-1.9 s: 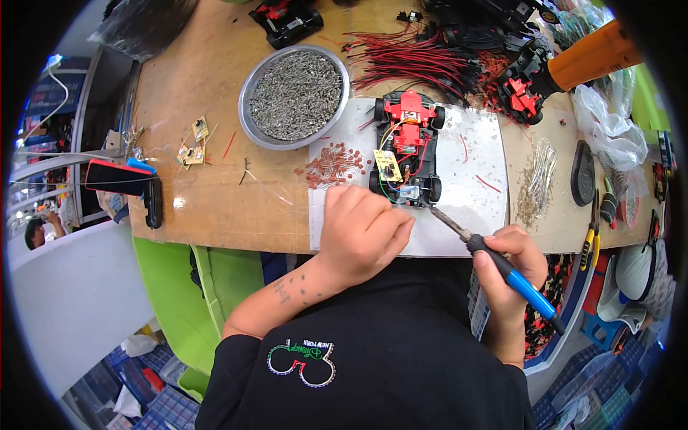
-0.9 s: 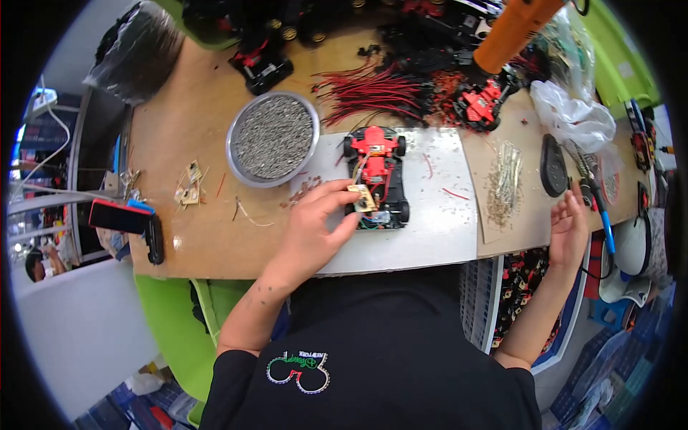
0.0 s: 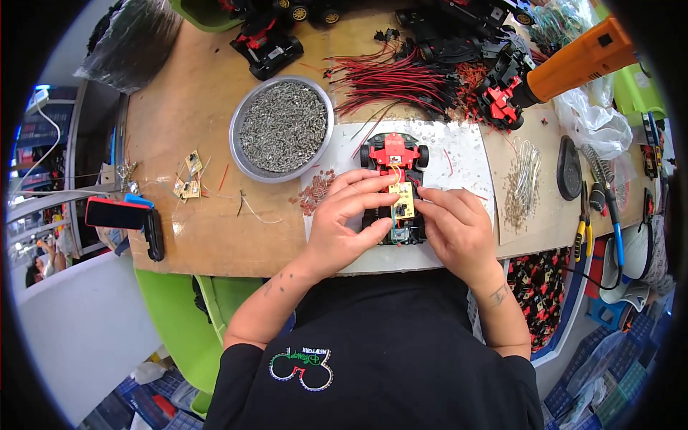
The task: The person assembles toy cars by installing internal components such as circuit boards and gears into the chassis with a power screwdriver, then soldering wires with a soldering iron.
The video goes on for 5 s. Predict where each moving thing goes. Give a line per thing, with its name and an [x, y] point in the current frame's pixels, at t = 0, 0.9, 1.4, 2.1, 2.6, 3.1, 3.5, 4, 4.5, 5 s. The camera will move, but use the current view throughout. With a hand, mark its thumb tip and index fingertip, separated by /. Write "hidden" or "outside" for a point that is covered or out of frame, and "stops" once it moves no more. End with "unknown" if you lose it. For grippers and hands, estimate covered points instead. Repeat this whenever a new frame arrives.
small yellow circuit board: [402, 200] [388, 192] [388, 188] [393, 192] [395, 191] [401, 187] stops
orange power screwdriver: [581, 60] [581, 60] [581, 60] [581, 60] [564, 11] [592, 141] [577, 246] [559, 234] [556, 237] [568, 192]
left hand: [386, 224]/[395, 199] [365, 214]/[378, 192] [275, 136]/[274, 131] [374, 195]/[377, 187] [385, 199]/[386, 192] [406, 200]/[403, 194] [405, 204]/[399, 200] [403, 200]/[399, 195] [405, 202]/[401, 196] [401, 204]/[386, 198]
right hand: [430, 218]/[422, 203] [394, 211]/[398, 180] [388, 208]/[392, 175] [388, 209]/[392, 176] [522, 33]/[569, 22] [538, 130]/[517, 75] [553, 262]/[502, 151] [524, 245]/[491, 158] [511, 243]/[488, 163] [526, 205]/[471, 117]

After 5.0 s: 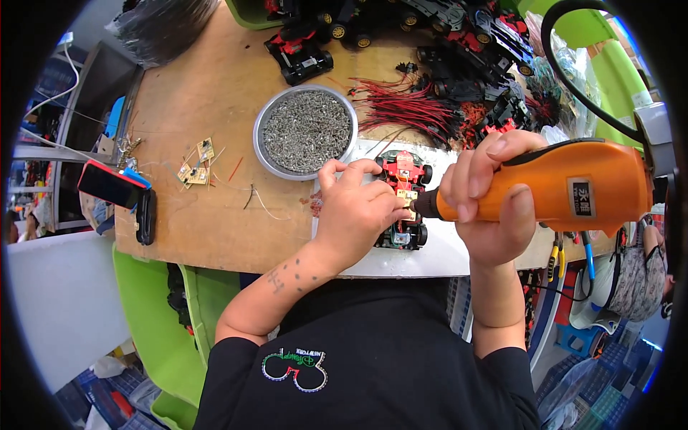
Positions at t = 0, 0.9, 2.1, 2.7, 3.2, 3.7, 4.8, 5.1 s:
orange power screwdriver: [554, 187] [530, 163] [549, 147] [571, 80] stops
red and black toy car chassis: hidden hidden hidden outside outside [401, 219] [390, 191] [390, 188]
thin red wire: hidden hidden hidden hidden hidden [427, 134] [393, 198] [390, 194]
left hand: [406, 215]/[394, 207] [416, 229]/[394, 191] [283, 138]/[273, 120] outside outside [419, 199]/[415, 164] [362, 181]/[374, 163] [363, 180]/[376, 162]
right hand: [529, 194]/[494, 142] [493, 162]/[474, 129] [517, 134]/[527, 104] [547, 173]/[576, 159] [442, 144]/[446, 139] [436, 148]/[439, 143] [406, 218]/[416, 220] [401, 210]/[410, 214]

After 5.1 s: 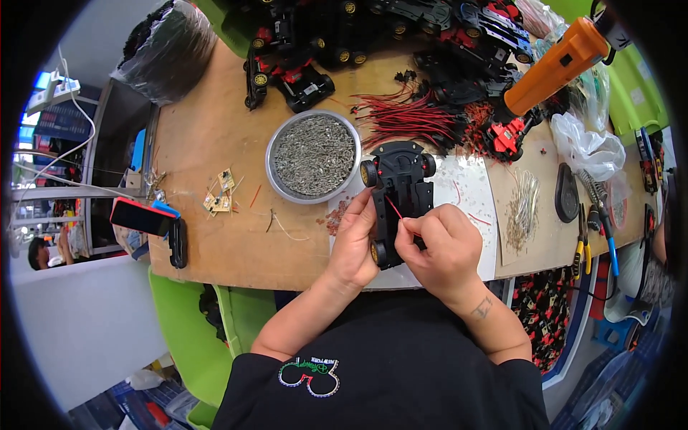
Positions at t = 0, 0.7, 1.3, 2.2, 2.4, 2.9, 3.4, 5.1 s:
red and black toy car chassis: [398, 202] [394, 202] [399, 205] [410, 232] [413, 231] [411, 231] [411, 231] [418, 227]
thin red wire: [394, 210] [387, 214] [400, 220] [420, 231] [420, 222] [419, 205] [432, 197] hidden
left hand: [371, 198]/[383, 178] [364, 198]/[381, 180] [380, 205]/[390, 183] [430, 227]/[428, 240] [420, 227]/[423, 217] [419, 217]/[417, 198] [425, 218]/[423, 212] [427, 218]/[431, 199]
right hand: [407, 224]/[415, 228] [397, 226]/[404, 228] [400, 219]/[414, 208] [432, 231]/[428, 217] [435, 222]/[430, 211] [429, 217]/[427, 209] [443, 200]/[443, 192] [508, 175]/[508, 170]

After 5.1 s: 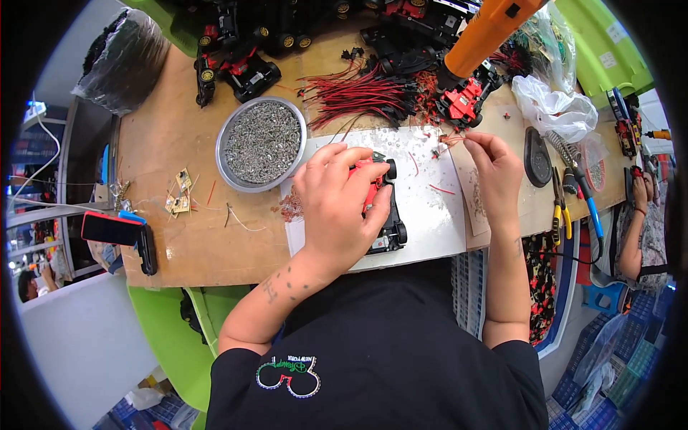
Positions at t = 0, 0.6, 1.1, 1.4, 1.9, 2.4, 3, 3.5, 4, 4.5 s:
orange power screwdriver: [486, 30] [486, 30] [486, 30] [486, 30] [486, 30] [486, 30] [486, 30] [514, 29] [491, 161] [483, 195]
small switch with red wires: [449, 140] [417, 171] [405, 195] [389, 219] [380, 221] [375, 220] [385, 208] hidden hidden hidden
left hand: [382, 192]/[382, 170] [401, 191]/[398, 174] [358, 181]/[360, 170] [361, 196]/[361, 187] [366, 213]/[365, 197] [329, 198]/[327, 186] [284, 153]/[279, 149] [268, 153]/[271, 146] [365, 213]/[357, 211] [372, 218]/[360, 216]
right hand: [469, 142]/[469, 136] [446, 155]/[442, 153] [409, 202]/[409, 189] [399, 229]/[395, 216] [393, 232]/[387, 220] [389, 232]/[384, 222] [415, 221]/[394, 204] [480, 25]/[489, 6] [440, 185]/[410, 136] [426, 227]/[399, 163]

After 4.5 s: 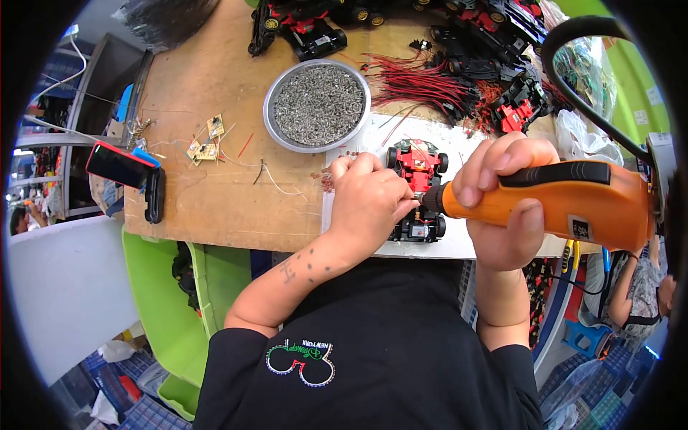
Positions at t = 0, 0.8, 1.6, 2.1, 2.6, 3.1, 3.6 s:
orange power screwdriver: [554, 202] [532, 200] [526, 213] [518, 218] [508, 222] [523, 266] [521, 258]
left hand: [413, 206]/[403, 201] [413, 238]/[411, 231] [414, 237]/[412, 234] [416, 237]/[413, 234] [416, 239]/[413, 234] [419, 240]/[407, 229] [419, 246]/[415, 216]
right hand: [536, 213]/[497, 156] [505, 204]/[494, 168] [514, 208]/[501, 175] [507, 214]/[500, 179] [489, 219]/[485, 187] [532, 272]/[508, 211] [519, 259]/[504, 212]

